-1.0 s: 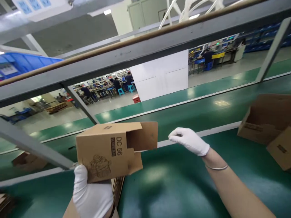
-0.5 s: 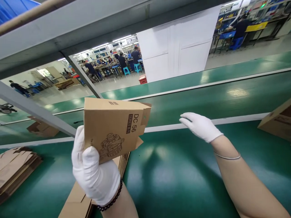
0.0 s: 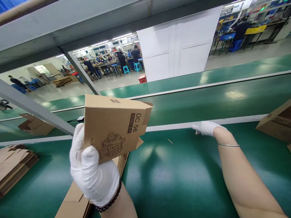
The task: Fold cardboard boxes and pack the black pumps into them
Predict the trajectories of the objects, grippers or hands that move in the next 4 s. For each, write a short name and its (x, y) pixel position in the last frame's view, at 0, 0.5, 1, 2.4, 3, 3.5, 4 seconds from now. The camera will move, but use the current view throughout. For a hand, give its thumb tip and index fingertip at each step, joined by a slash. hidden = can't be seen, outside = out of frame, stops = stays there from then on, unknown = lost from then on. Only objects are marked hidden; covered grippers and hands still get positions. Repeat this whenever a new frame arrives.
brown DC 56 cardboard box: (115, 127) (116, 127) (117, 128) (171, 152) (161, 156) (161, 156) (167, 135)
left hand: (95, 144)/(83, 130) (95, 143)/(86, 129) (92, 144)/(87, 128) (155, 142)/(156, 139) (140, 133)/(142, 132) (136, 130)/(140, 129) (153, 137)/(140, 123)
right hand: (191, 126)/(198, 135) (171, 135)/(178, 143) (165, 135)/(167, 139) (179, 138)/(176, 137) (182, 129)/(181, 118) (170, 135)/(168, 124) (185, 124)/(180, 116)

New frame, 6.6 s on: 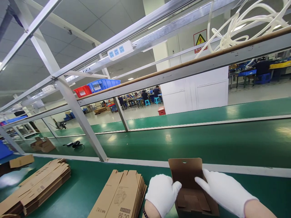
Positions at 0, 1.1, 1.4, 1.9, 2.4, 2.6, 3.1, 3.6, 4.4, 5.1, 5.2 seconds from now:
brown DC 56 cardboard box: (192, 191) (191, 191) (191, 191) (191, 191) (191, 191) (191, 190) (191, 191) (191, 191) (191, 191) (186, 178) (185, 169)
left hand: (177, 180)/(171, 190) (176, 179)/(170, 188) (176, 179)/(170, 188) (176, 179)/(170, 189) (176, 180)/(170, 189) (176, 180)/(170, 190) (176, 180)/(170, 189) (176, 179)/(170, 189) (176, 180)/(170, 188) (176, 178)/(173, 187) (177, 180)/(174, 184)
right hand: (199, 176)/(202, 181) (201, 177)/(203, 183) (200, 178)/(203, 183) (200, 178)/(203, 183) (200, 177)/(203, 182) (200, 176)/(203, 182) (201, 177)/(203, 183) (200, 177)/(203, 183) (200, 177)/(203, 183) (202, 165)/(195, 158) (203, 165)/(195, 153)

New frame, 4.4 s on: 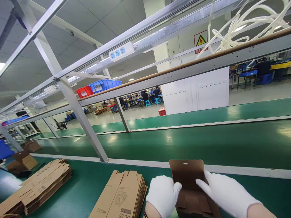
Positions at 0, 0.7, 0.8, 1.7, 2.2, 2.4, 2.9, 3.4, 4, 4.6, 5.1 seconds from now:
brown DC 56 cardboard box: (192, 192) (188, 179) (186, 170) (185, 174) (183, 173) (185, 180) (183, 185) (176, 180) (171, 174) stops
black pump with cable: hidden hidden hidden hidden hidden hidden hidden (285, 133) (285, 133) (260, 137) (254, 140)
left hand: (177, 181)/(171, 189) (177, 179)/(174, 188) (178, 181)/(175, 185) (172, 177)/(172, 181) (186, 188)/(178, 190) (177, 181)/(169, 189) (171, 177)/(165, 187) (168, 171)/(158, 157) (164, 169)/(158, 157) (168, 177)/(164, 161) (196, 193)/(189, 172)
right hand: (201, 178)/(205, 184) (204, 166)/(196, 159) (205, 165)/(196, 154) (194, 174)/(192, 169) (199, 169)/(193, 161) (199, 168)/(192, 162) (199, 180)/(189, 175) (192, 181)/(183, 176) (201, 154)/(201, 151) (280, 192)/(287, 203) (249, 150)/(251, 148)

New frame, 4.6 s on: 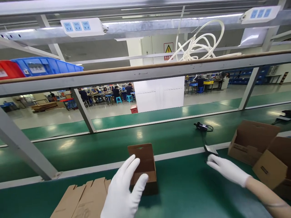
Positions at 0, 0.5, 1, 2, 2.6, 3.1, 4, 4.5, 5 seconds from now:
brown DC 56 cardboard box: (144, 170) (144, 170) (144, 170) (144, 170) (144, 170) (144, 170) (151, 175) (155, 178) (158, 174)
black pump with cable: (202, 127) (197, 130) (193, 134) hidden outside (148, 196) (158, 192) (147, 213) (162, 202)
left hand: (141, 174)/(137, 159) (165, 181)/(159, 164) (177, 191)/(169, 164) outside outside/(161, 199) (120, 180)/(115, 162) unknown
right hand: (208, 161)/(211, 167) (194, 137)/(195, 136) (194, 128)/(194, 132) outside outside/(150, 196) (161, 178)/(155, 156) (139, 186)/(142, 180) (150, 179)/(151, 177) (205, 213)/(185, 179)

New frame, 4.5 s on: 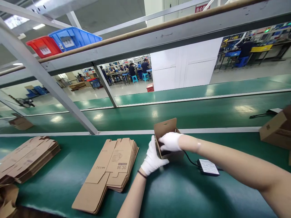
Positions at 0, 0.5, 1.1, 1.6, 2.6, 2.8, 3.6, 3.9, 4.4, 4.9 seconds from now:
brown DC 56 cardboard box: (168, 142) (171, 141) (172, 145) (173, 146) (170, 142) (170, 141) (157, 122) (152, 114) (103, 110) (103, 110)
black pump with cable: (167, 150) (180, 149) (184, 156) (179, 153) hidden hidden (155, 116) stops
brown DC 56 cardboard box: (107, 171) (107, 171) (107, 171) (107, 171) (107, 171) (107, 171) (114, 166) (114, 152) (169, 144) (172, 143)
left hand: (167, 159)/(152, 134) (169, 160)/(169, 151) (169, 162)/(168, 152) (170, 159)/(169, 149) unknown
right hand: (164, 142)/(165, 141) (210, 173)/(195, 148) (205, 146)/(200, 148) (171, 141)/(173, 138) (174, 148)/(174, 149) (172, 149)/(169, 148) (164, 127)/(161, 127) (153, 121)/(152, 115) (174, 118)/(169, 119) (190, 120)/(181, 112)

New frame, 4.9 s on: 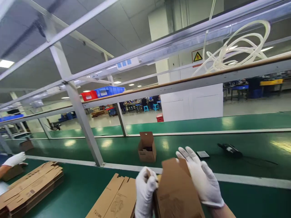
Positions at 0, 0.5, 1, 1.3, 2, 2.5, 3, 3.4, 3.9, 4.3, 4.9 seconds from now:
brown DC 56 cardboard box: (177, 193) (161, 186) (171, 190) (172, 193) (175, 183) (176, 184) (178, 179) (157, 163) (153, 162) (151, 160) (155, 162)
left hand: (153, 175)/(151, 181) (133, 184)/(133, 185) (142, 189)/(140, 189) (151, 206)/(147, 198) (165, 182)/(169, 186) (159, 184)/(167, 189) (171, 189)/(148, 157) (134, 164)/(133, 155) (132, 162)/(133, 155) (131, 162)/(132, 154) (135, 162)/(136, 154)
right hand: (198, 163)/(189, 153) (192, 172)/(205, 182) (195, 174)/(193, 169) (191, 196)/(170, 161) (185, 187)/(182, 185) (188, 187)/(184, 189) (204, 170)/(192, 155) (185, 162)/(180, 156) (185, 164)/(180, 162) (184, 164)/(183, 163) (182, 163)/(178, 161)

